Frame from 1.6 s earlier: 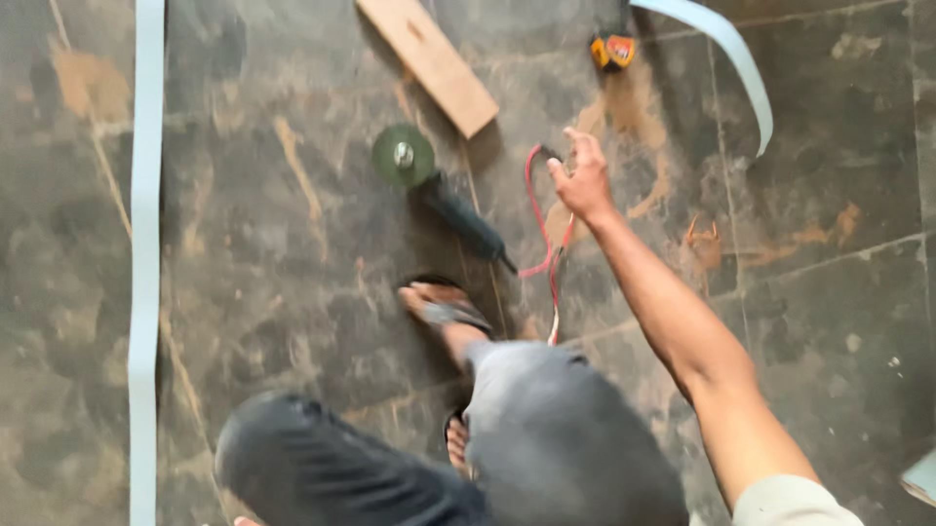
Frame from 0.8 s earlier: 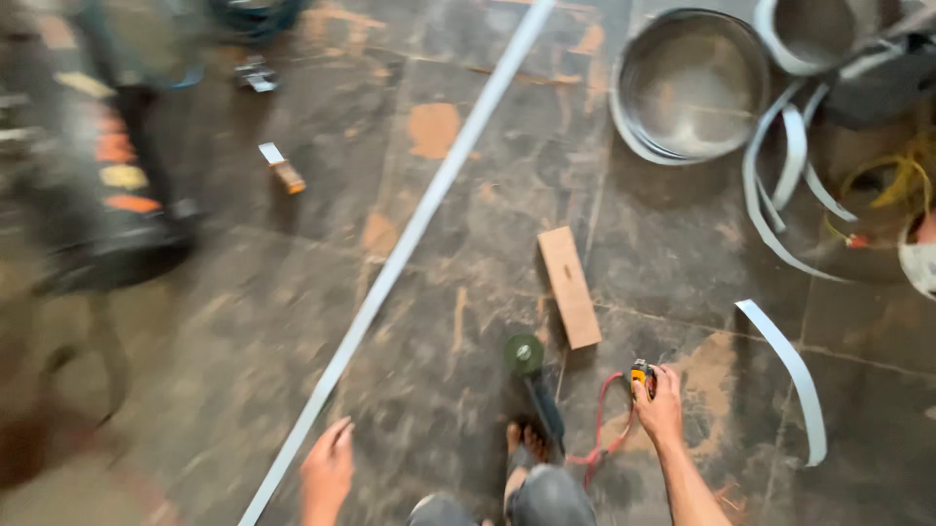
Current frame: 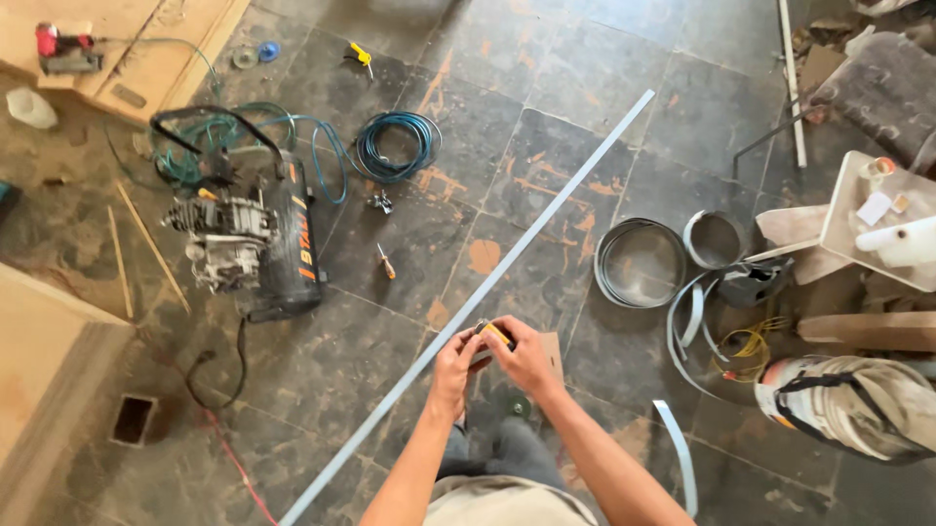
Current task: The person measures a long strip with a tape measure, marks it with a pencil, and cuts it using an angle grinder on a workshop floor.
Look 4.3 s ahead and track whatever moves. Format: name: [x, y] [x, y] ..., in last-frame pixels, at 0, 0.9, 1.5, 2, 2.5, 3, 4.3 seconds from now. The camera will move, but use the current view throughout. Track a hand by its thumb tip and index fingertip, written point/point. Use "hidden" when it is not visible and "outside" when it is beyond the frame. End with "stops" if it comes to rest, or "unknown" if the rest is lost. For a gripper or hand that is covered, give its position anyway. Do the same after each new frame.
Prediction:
yellow and black tape measure: [494, 336] [613, 288] [601, 204] [424, 262] [361, 212] [323, 261] [318, 148]
red pencil: hidden hidden hidden hidden [267, 97] [277, 152] [318, 93]
left hand: [475, 340]/[479, 331] [518, 182]/[524, 177] [554, 204]/[557, 201] [401, 256]/[410, 247] [343, 207]/[345, 196] [306, 261]/[296, 254] [302, 146]/[302, 139]
right hand: [488, 339]/[491, 332] [614, 270]/[609, 265] [595, 193]/[592, 178] [417, 243]/[414, 247] [300, 145]/[292, 137] [299, 158]/[289, 160] [307, 95]/[297, 92]

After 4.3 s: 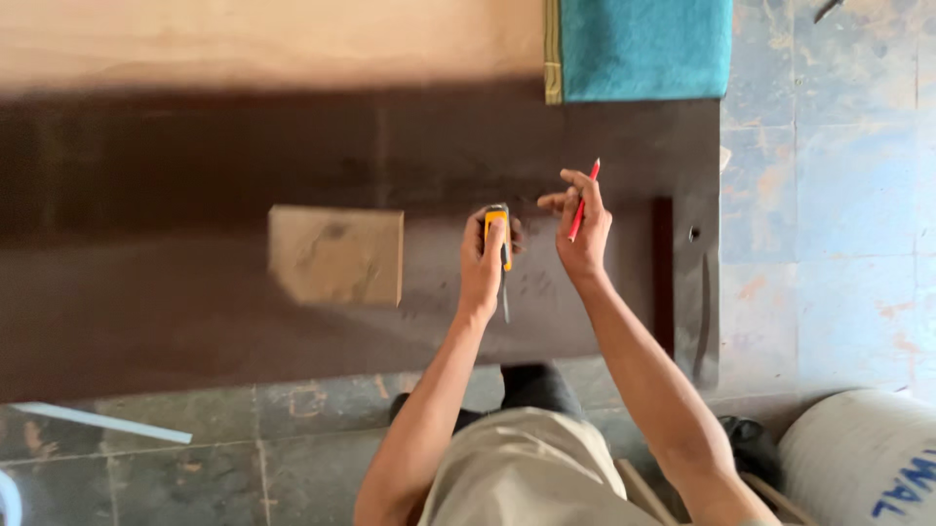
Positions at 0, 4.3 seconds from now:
yellow and black tape measure: [497, 234] [502, 69]
red pencil: [584, 200] [557, 46]
left hand: [498, 221]/[505, 214] [504, 66]/[494, 57]
right hand: [569, 189]/[564, 175] [568, 40]/[566, 33]

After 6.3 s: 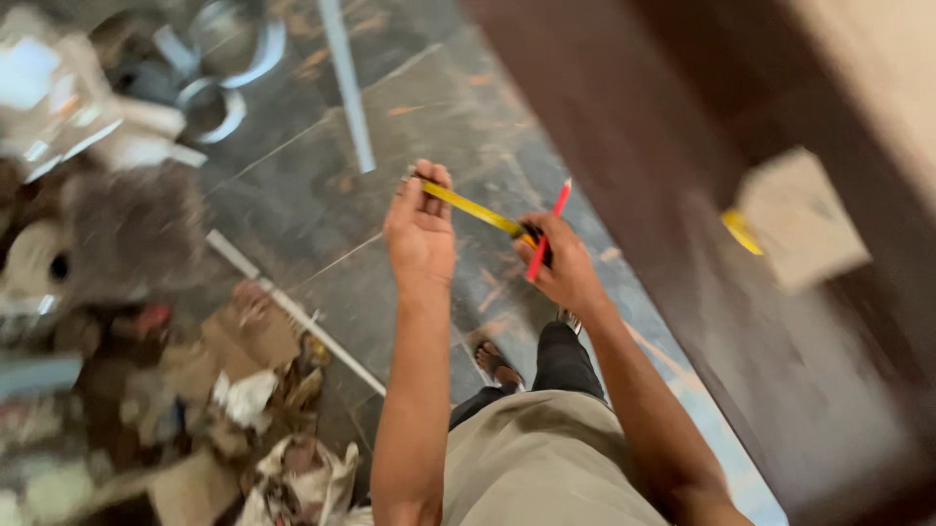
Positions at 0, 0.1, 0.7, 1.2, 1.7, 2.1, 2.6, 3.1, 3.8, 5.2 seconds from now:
yellow and black tape measure: [532, 238] [491, 251] [537, 227] [575, 249] [621, 165] [527, 80] [506, 76] [505, 78] [498, 83] [477, 69]
red pencil: [548, 231] [503, 242] [540, 210] [580, 229] [625, 146] [531, 66] [515, 68] [513, 71] [506, 79] [484, 67]
long pale blue-grey strip: [344, 73] [344, 73] [344, 73] [344, 73] [344, 73] [344, 73] [344, 73] [344, 73] [344, 73] [485, 140]
left hand: [411, 182]/[419, 168] [306, 172]/[315, 157] [435, 306]/[423, 328] [545, 436]/[536, 461] [522, 317]/[525, 332] [419, 126]/[421, 133] [424, 64]/[418, 61] [390, 32]/[389, 39] [441, 57]/[429, 61] [439, 52]/[435, 53]
right hand: [517, 246]/[523, 220] [488, 256]/[487, 229] [523, 211]/[520, 214] [563, 229]/[555, 231] [608, 146]/[606, 150] [520, 63]/[519, 69] [503, 68]/[506, 73] [501, 70]/[504, 77] [495, 77]/[497, 81] [473, 64]/[478, 65]

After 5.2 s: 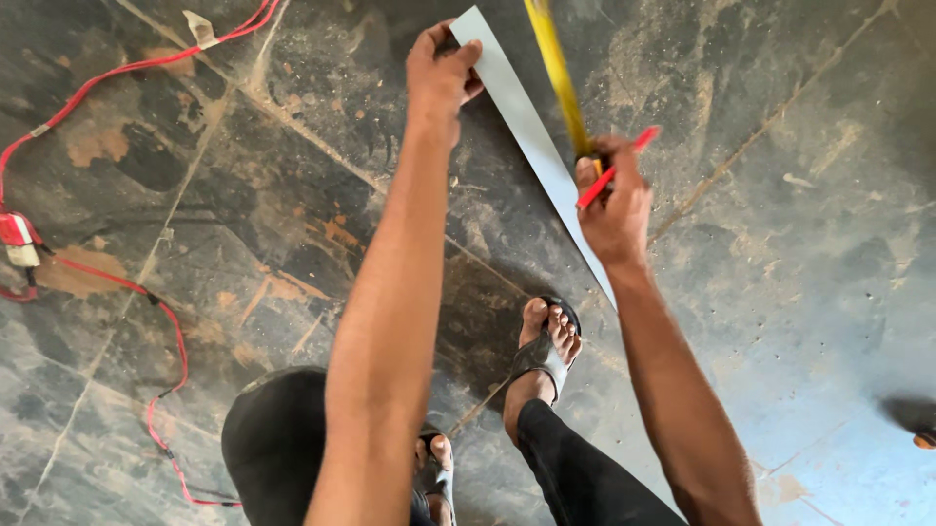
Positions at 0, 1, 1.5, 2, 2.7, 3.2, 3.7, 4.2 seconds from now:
yellow and black tape measure: [594, 168] [517, 56] [517, 71] [513, 78] [567, 142] [649, 244] stops
red pencil: [617, 168] [539, 44] [537, 60] [531, 71] [592, 131] [672, 240] [664, 240] [661, 235]
long pale blue-grey strip: [567, 205] [545, 185] [542, 193] [615, 236] stops
left hand: [477, 41]/[464, 27] [466, 30]/[452, 2] [461, 36]/[456, 30] [417, 30]/[397, 25] [475, 71]/[478, 76] [469, 27]/[473, 39] [495, 40]/[492, 62] [491, 37]/[484, 59]
right hand: [585, 155]/[595, 144] [480, 65]/[515, 30] [481, 77]/[514, 45] [480, 83]/[511, 48] [552, 141]/[564, 120] [642, 235]/[649, 242] [633, 234]/[642, 243] [631, 227]/[640, 236]

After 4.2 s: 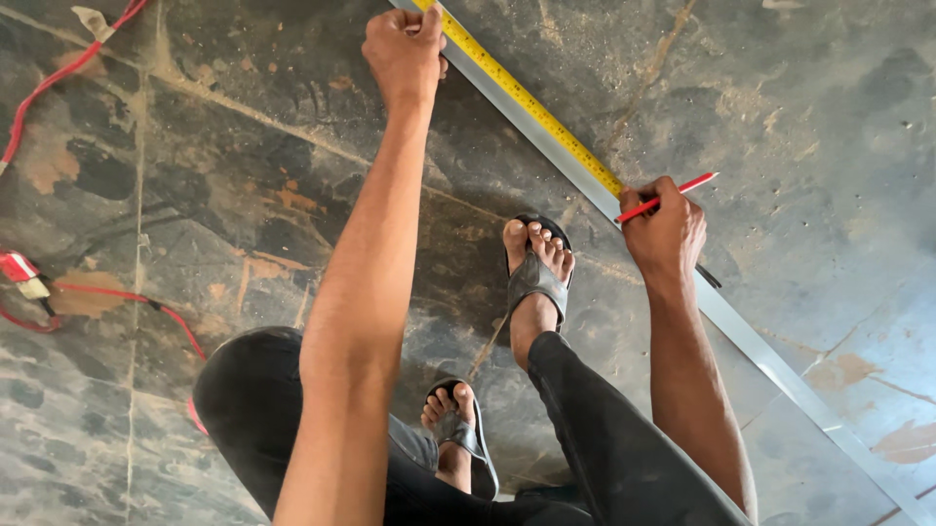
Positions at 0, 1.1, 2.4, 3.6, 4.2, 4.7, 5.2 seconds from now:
yellow and black tape measure: [638, 206] [614, 178] [611, 166] [629, 161] [694, 236] [691, 227] [683, 224]
red pencil: [665, 197] [643, 166] [642, 154] [666, 147] [727, 231] [715, 218] [708, 216]
left hand: [432, 3]/[433, 28] [388, 4]/[390, 24] [505, 98]/[514, 69] [481, 44]/[489, 33] [391, 0]/outside [370, 7]/outside outside
right hand: [627, 191]/[642, 200] [600, 171]/[624, 172] [598, 157]/[622, 160] [615, 143]/[650, 151] [682, 223]/[707, 232] [678, 214]/[705, 221] [673, 216]/[701, 216]

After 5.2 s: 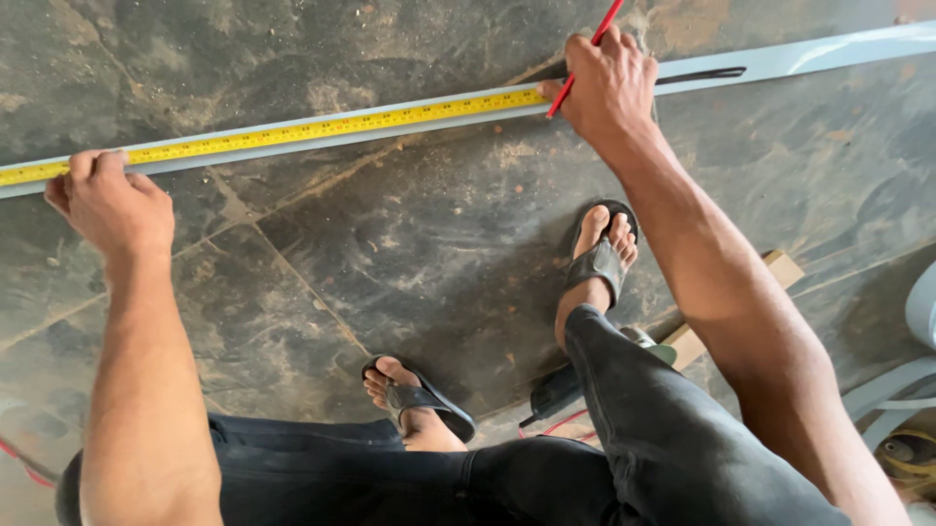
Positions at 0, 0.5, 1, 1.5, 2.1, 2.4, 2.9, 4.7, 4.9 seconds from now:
yellow and black tape measure: [565, 91] [611, 114] [664, 178] [933, 182] outside outside outside outside outside
red pencil: [585, 56] [593, 69] [587, 53] [824, 91] [923, 77] [918, 79] [884, 64] hidden [900, 86]
left hand: [122, 181]/[118, 156] [528, 151]/[529, 102] [509, 160]/[509, 118] [488, 147]/[494, 111] [480, 159]/[487, 126] [483, 146]/[493, 117] [494, 132]/[507, 102] [805, 129]/[832, 84] [788, 138]/[807, 87]
right hand: [544, 93]/[576, 63] [571, 102]/[576, 70] [545, 113]/[582, 61] [801, 101]/[856, 85] [832, 110]/[893, 95] [833, 112]/[886, 101] [823, 85]/[879, 69] unknown

